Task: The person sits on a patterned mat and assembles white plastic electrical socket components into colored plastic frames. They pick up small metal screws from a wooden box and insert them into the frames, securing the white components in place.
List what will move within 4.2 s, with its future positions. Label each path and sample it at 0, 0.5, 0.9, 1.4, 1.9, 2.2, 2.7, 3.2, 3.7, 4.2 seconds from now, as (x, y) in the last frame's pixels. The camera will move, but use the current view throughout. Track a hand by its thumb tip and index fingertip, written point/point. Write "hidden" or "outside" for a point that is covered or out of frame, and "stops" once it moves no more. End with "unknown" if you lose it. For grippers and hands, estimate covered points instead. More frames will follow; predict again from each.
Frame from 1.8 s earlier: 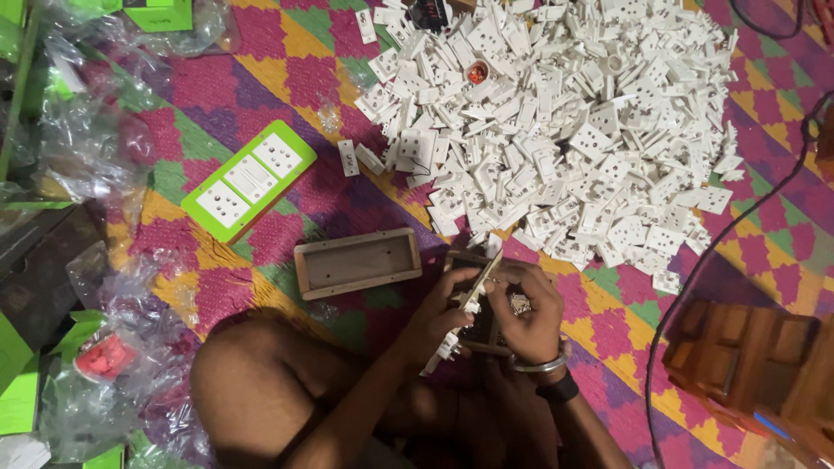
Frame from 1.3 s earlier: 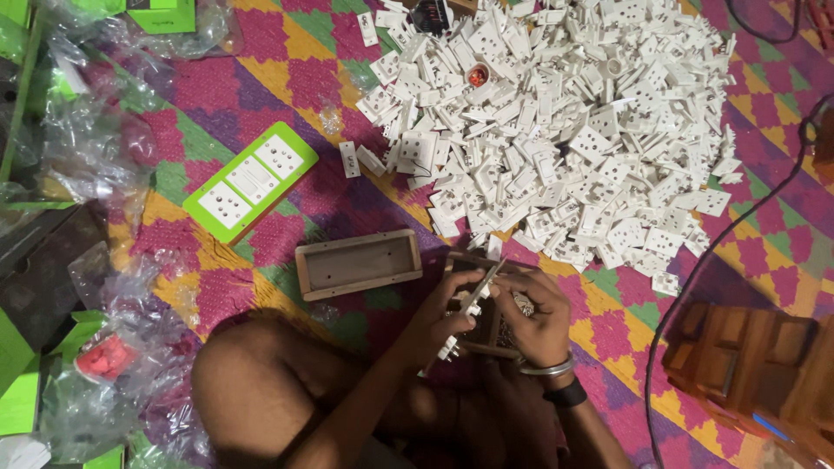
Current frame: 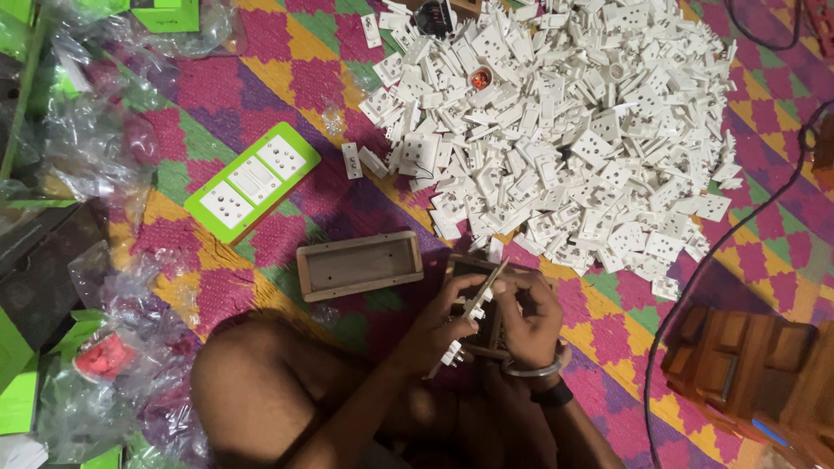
right hand: (501, 284)/(503, 281) (509, 291)/(508, 282) (507, 290)/(504, 281) (499, 289)/(500, 281) (495, 288)/(498, 281) (498, 288)/(501, 284) (491, 294)/(496, 288) (504, 282)/(505, 279) (499, 286)/(512, 286) (521, 269)/(526, 271)

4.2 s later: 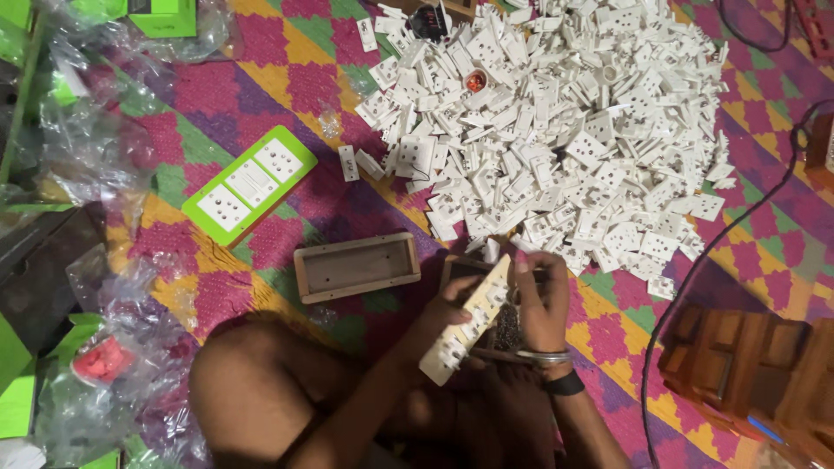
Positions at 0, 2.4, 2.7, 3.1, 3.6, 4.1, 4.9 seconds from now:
light blue faceplate with white sockets: (467, 320) hidden (323, 238) stops
magenta three-slot faceplate: hidden outside outside (508, 315) (453, 296) (489, 288) (499, 311)
orange-sided wooden switch box: hidden outside outside (489, 308) (394, 300) (330, 194) (316, 176)
right hand: (521, 269)/(526, 270) outside outside (498, 375)/(504, 334) (494, 364)/(476, 337) (517, 338)/(497, 323) (540, 337)/(548, 312)

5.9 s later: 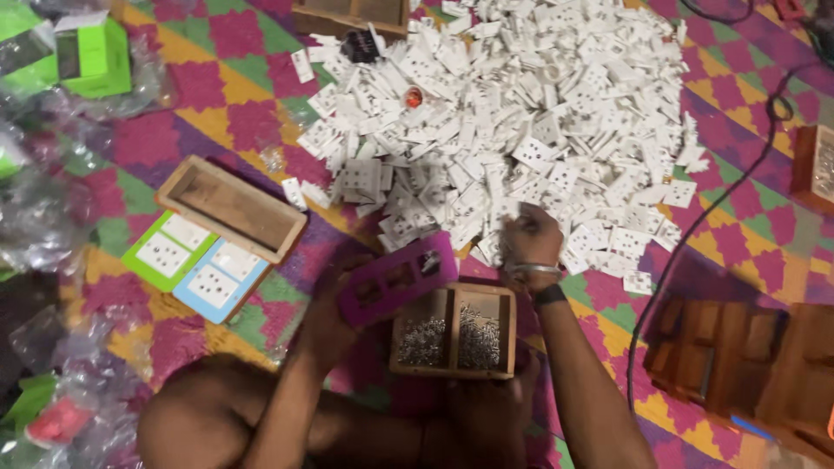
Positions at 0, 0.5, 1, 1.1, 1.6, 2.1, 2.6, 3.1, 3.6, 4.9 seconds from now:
magenta three-slot faceplate: (399, 279) (436, 289) (394, 265) (398, 263) (418, 283) (419, 286) (449, 291) (457, 292) (442, 291) (472, 305)
white socket module: hidden (416, 306) (372, 283) (376, 282) (396, 298) (397, 302) (422, 310) (428, 312) (419, 308) (444, 320)
left hand: (352, 278)/(372, 262) (397, 291)/(419, 269) (373, 278)/(371, 253) (376, 279)/(371, 252) (401, 291)/(400, 262) (401, 295)/(399, 265) (422, 303)/(431, 276) (430, 309)/(441, 293) (417, 300)/(425, 279) (437, 313)/(453, 288)
right hand: (511, 215)/(519, 207) (427, 311)/(436, 299) (440, 339)/(440, 329) (443, 337)/(444, 334) (449, 346)/(450, 343) (485, 354)/(485, 351) (448, 340)/(447, 344) (443, 327)/(459, 346) (482, 337)/(485, 331) (461, 320)/(456, 315)

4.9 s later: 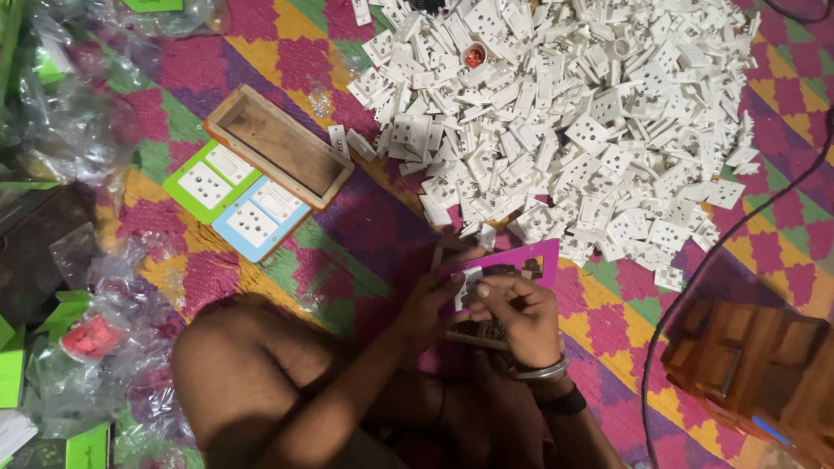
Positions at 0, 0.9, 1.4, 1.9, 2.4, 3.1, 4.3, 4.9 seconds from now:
magenta three-slot faceplate: (499, 276) (494, 258) (523, 263) (518, 271) (446, 200) (463, 222) (466, 225) (471, 228)
white socket module: (468, 288) (460, 272) (490, 276) (486, 287) (417, 232) (439, 248) (447, 254) (452, 257)
left hand: (463, 279)/(480, 257) (445, 258)/(467, 241) (466, 308)/(488, 283) (460, 304)/(492, 287) (400, 245)/(407, 228) (424, 258)/(424, 238) (435, 267)/(438, 250) (441, 266)/(440, 243)
right hand: (485, 290)/(479, 284) (522, 275)/(515, 297) (561, 270)/(550, 291) (556, 262)/(546, 278) (485, 283)/(478, 274) (467, 282)/(460, 280) (462, 268)/(463, 257) (469, 267)/(467, 263)

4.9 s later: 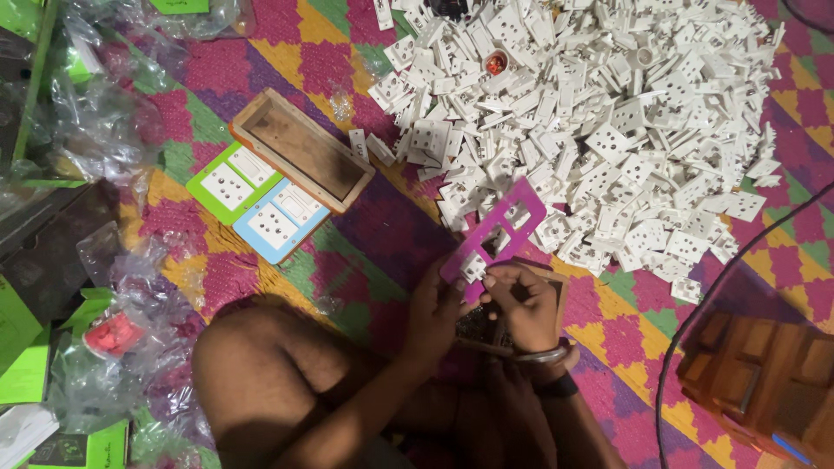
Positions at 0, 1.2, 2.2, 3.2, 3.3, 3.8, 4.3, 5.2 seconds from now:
magenta three-slot faceplate: (494, 240) (498, 240) (495, 239) (502, 243) (502, 242) (506, 244) (484, 234) (471, 228)
white socket module: (473, 268) (476, 269) (472, 268) (479, 270) (479, 269) (483, 271) (466, 263) (453, 256)
left hand: (462, 278)/(462, 254) (465, 281)/(462, 253) (461, 281)/(460, 258) (468, 283)/(469, 258) (469, 284)/(471, 260) (469, 284)/(472, 261) (457, 279)/(457, 265) (443, 277)/(441, 265)
right hand: (490, 280)/(488, 275) (490, 286)/(492, 277) (496, 286)/(498, 278) (495, 288)/(497, 277) (492, 288)/(497, 279) (487, 288)/(502, 287) (481, 319)/(489, 281) (470, 322)/(467, 310)

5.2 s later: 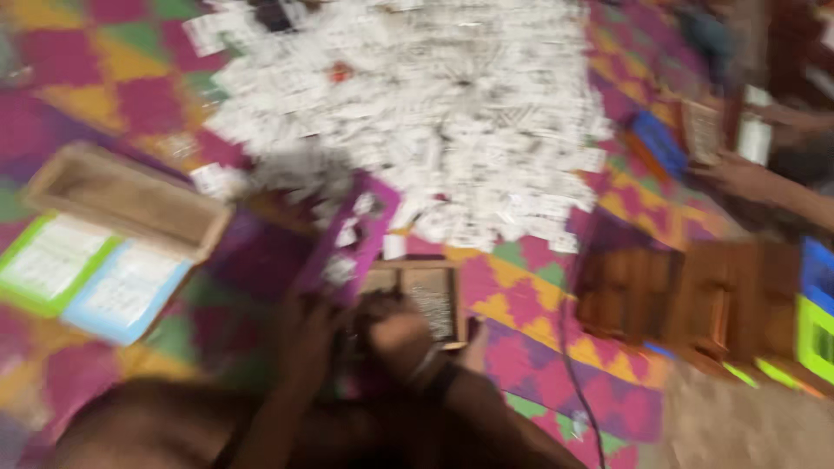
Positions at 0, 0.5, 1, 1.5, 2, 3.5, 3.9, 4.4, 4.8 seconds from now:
magenta three-slot faceplate: (349, 238) (359, 257) (399, 268) (408, 267) (406, 249) (418, 268) (414, 281) (342, 265) (343, 265)
white socket module: (338, 270) (342, 285) (377, 296) (380, 297) hidden (399, 299) (405, 299) (316, 297) (313, 296)
left hand: (331, 294)/(329, 282) (337, 301)/(333, 274) (368, 303)/(370, 278) (375, 301)/(369, 274) (391, 292)/(392, 269) (389, 308)/(389, 278) (388, 315)/(398, 283) (339, 295)/(301, 246) (336, 293)/(298, 246)
right hand: (367, 331)/(361, 319) (384, 309)/(386, 309) (386, 290)/(386, 283) (391, 285)/(392, 281) (393, 282)/(398, 273) (406, 282)/(416, 289) (426, 270)/(420, 273) (437, 258)/(432, 267) (420, 235)/(443, 214)

